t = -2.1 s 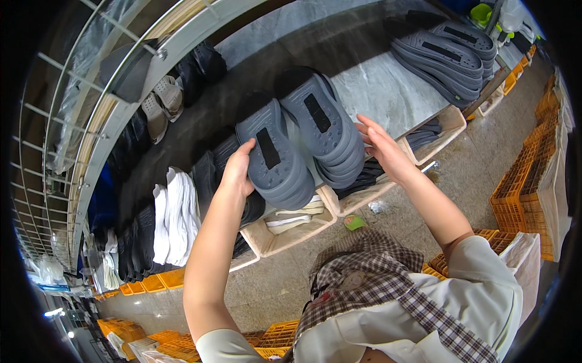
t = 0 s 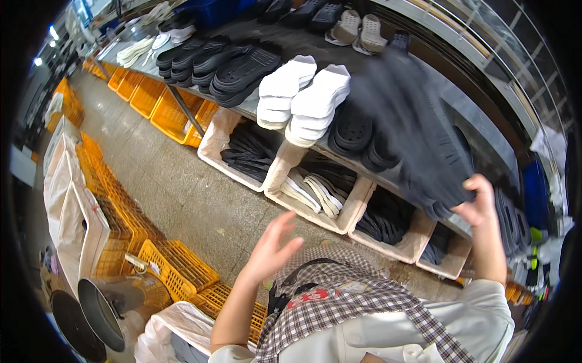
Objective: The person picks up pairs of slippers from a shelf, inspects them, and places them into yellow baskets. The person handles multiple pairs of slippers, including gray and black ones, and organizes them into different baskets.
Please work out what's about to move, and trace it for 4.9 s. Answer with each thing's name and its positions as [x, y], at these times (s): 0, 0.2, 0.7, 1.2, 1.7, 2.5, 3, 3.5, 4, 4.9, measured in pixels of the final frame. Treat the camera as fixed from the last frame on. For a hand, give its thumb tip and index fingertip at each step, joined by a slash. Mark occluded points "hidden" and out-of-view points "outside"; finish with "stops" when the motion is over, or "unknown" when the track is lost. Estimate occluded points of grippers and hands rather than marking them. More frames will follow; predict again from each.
stack of black slipper soles: [418, 132] [272, 203] [208, 232] [248, 246] [264, 254] [256, 253] [274, 243] [287, 244] [296, 268] [133, 347]
stack of black slipper soles: [382, 150] [382, 150] [382, 150] [382, 150] [382, 150] [379, 153] [373, 202] [325, 244] [307, 249] [141, 344]
left hand: [300, 240]/[290, 213] [254, 213]/[257, 193] [213, 234]/[237, 219] [263, 248]/[259, 222] [287, 253]/[285, 228] [241, 246]/[260, 232] [258, 236]/[277, 228] [280, 249]/[285, 238] [256, 262]/[212, 237] outside
right hand: [467, 175]/[448, 163] [326, 254]/[331, 206] [251, 276]/[252, 231] [270, 246]/[261, 217] [309, 237]/[287, 231] [380, 169]/[385, 170] [378, 241]/[383, 208] [329, 259]/[334, 226] [298, 241]/[283, 239] [232, 235]/[233, 234]

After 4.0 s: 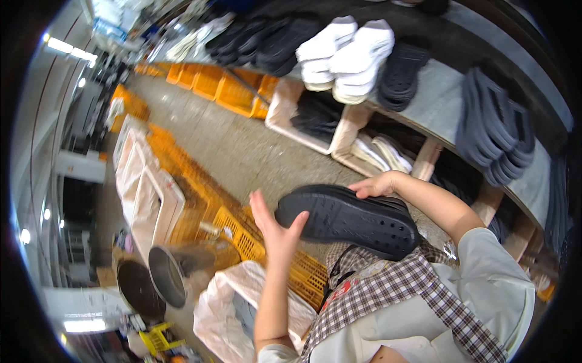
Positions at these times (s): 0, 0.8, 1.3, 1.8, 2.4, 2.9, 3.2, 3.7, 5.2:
stack of black slipper soles: [346, 225] [189, 299] [172, 281] [179, 271] [161, 288] [158, 295] [213, 296] [479, 201] [477, 204]
stack of black slipper soles: [359, 207] [191, 296] [180, 279] [185, 270] [169, 285] [166, 295] [225, 287] [460, 181] [475, 194]
left hand: [306, 217]/[265, 193] [207, 323]/[191, 321] [182, 292]/[169, 289] [193, 282]/[182, 275] [171, 305]/[158, 295] [160, 307]/[150, 302] [150, 272]/[136, 276] [384, 169]/[383, 150] [324, 204]/[327, 189]
right hand: [353, 199]/[342, 197] [294, 195]/[296, 194] [313, 231]/[314, 227] [318, 239]/[320, 231] [322, 243]/[324, 235] [347, 243]/[349, 235] [361, 253]/[362, 246] [391, 278]/[393, 278] [395, 199]/[398, 191]

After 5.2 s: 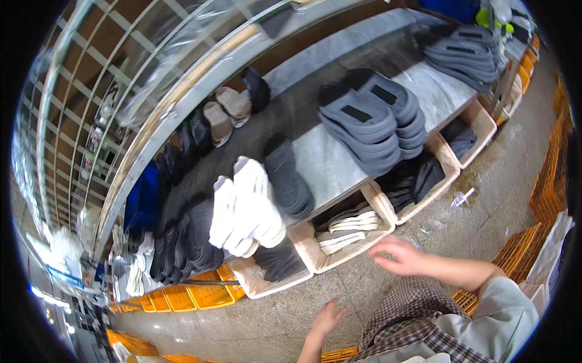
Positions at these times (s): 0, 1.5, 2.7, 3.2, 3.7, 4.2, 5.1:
stack of black slipper soles: [256, 90] [254, 128] [236, 358] [240, 347] [259, 345] [263, 344] [276, 338]
stack of black slipper soles: [288, 179] [288, 179] [288, 179] [288, 179] [288, 179] [288, 179] [298, 172]
left hand: [346, 310]/[337, 299] [308, 327]/[295, 320] [236, 357]/[239, 341] [247, 354]/[241, 340] [255, 355]/[253, 341] [262, 353]/[264, 337] [273, 348]/[279, 333]
right hand: [376, 260]/[372, 253] [280, 142]/[277, 142] [258, 361]/[239, 345] outside/[245, 337] [262, 332]/[256, 331] [278, 341]/[266, 330] [290, 166]/[296, 171]

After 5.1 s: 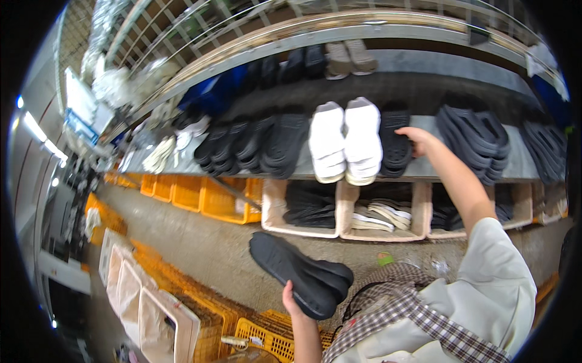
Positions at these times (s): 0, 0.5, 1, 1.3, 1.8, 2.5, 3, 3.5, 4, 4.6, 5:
stack of black slipper soles: [300, 274] [300, 268] [296, 265] [300, 272] [327, 324] outside outside outside outside [253, 336] [288, 258]
stack of black slipper soles: [395, 141] [426, 147] [326, 260] [336, 264] [327, 308] outside outside outside outside [248, 335] [285, 254]
left hand: [289, 283]/[300, 271] [298, 277]/[286, 270] [303, 278]/[293, 272] [312, 287]/[303, 280] [295, 332]/[289, 319] outside outside outside outside outside [274, 273]/[271, 280]
right hand: [396, 132]/[394, 139] [435, 156]/[424, 155] [327, 254]/[319, 254] [327, 254]/[317, 258] [308, 310]/[305, 308] [296, 315]/[295, 313] [328, 319]/[326, 317] [353, 320]/[352, 316] [358, 318]/[357, 312] [407, 297]/[405, 292] [439, 285]/[437, 283]

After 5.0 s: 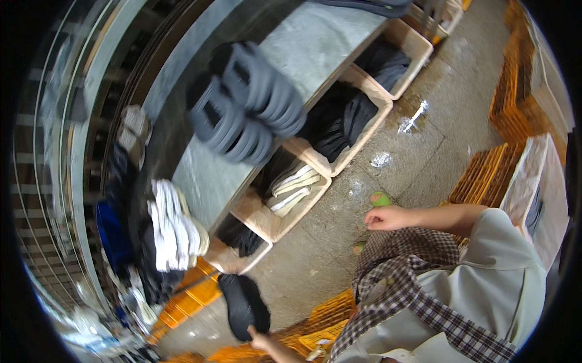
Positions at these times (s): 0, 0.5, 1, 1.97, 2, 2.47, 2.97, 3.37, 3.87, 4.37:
stack of black slipper soles: [247, 307] [319, 130] [323, 104] hidden hidden hidden hidden hidden hidden hidden
stack of black slipper soles: [243, 307] [320, 135] [329, 109] hidden hidden hidden hidden hidden hidden hidden
stack of beige and white soles: [136, 123] [136, 123] [136, 123] [136, 123] [136, 123] [136, 123] [136, 123] [146, 118] [160, 112] [139, 260]
left hand: [248, 325]/[255, 328] [298, 132]/[282, 125] [337, 120]/[329, 110] [324, 256]/[320, 244] [319, 268]/[314, 257] [297, 320]/[292, 317] [280, 312]/[274, 308] [267, 307]/[265, 305] [262, 304]/[262, 301] [206, 314]/[197, 308]
right hand: [370, 229]/[369, 224] [420, 216]/[420, 216] [423, 226]/[423, 228] [389, 217]/[388, 214] [379, 220]/[378, 216] [216, 249]/[210, 243] [153, 123]/[150, 118] [166, 95]/[170, 91] [158, 102]/[158, 105] [150, 273]/[145, 257]

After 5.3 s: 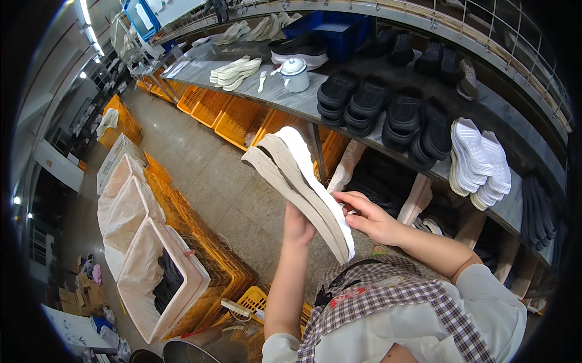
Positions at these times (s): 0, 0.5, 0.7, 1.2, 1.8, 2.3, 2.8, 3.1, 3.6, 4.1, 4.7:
stack of beige and white soles: [303, 191] [314, 202] [316, 201] [318, 193] [320, 185] [320, 185] [332, 199] [334, 201] [337, 200] [362, 185] [345, 205]
beige slipper sole: [291, 200] [304, 208] [306, 208] [305, 204] [310, 199] [310, 201] [315, 206] [321, 207] [327, 207] [303, 222] [296, 229]
left hand: [289, 194]/[309, 181] [297, 199]/[328, 190] [300, 198]/[329, 190] [309, 205]/[307, 185] [322, 210]/[312, 188] [326, 210]/[315, 188] [318, 204]/[319, 188] [316, 205]/[323, 191] [324, 202]/[331, 190] [290, 216]/[319, 197] [308, 219]/[317, 198]
right hand: [346, 222]/[336, 195] [335, 211]/[330, 190] [338, 209]/[331, 190] [345, 215]/[338, 193] [349, 235]/[349, 193] [350, 238]/[348, 193] [364, 197]/[348, 194] [363, 203]/[347, 194] [366, 202]/[351, 192] [387, 185]/[359, 175] [377, 211]/[350, 197]

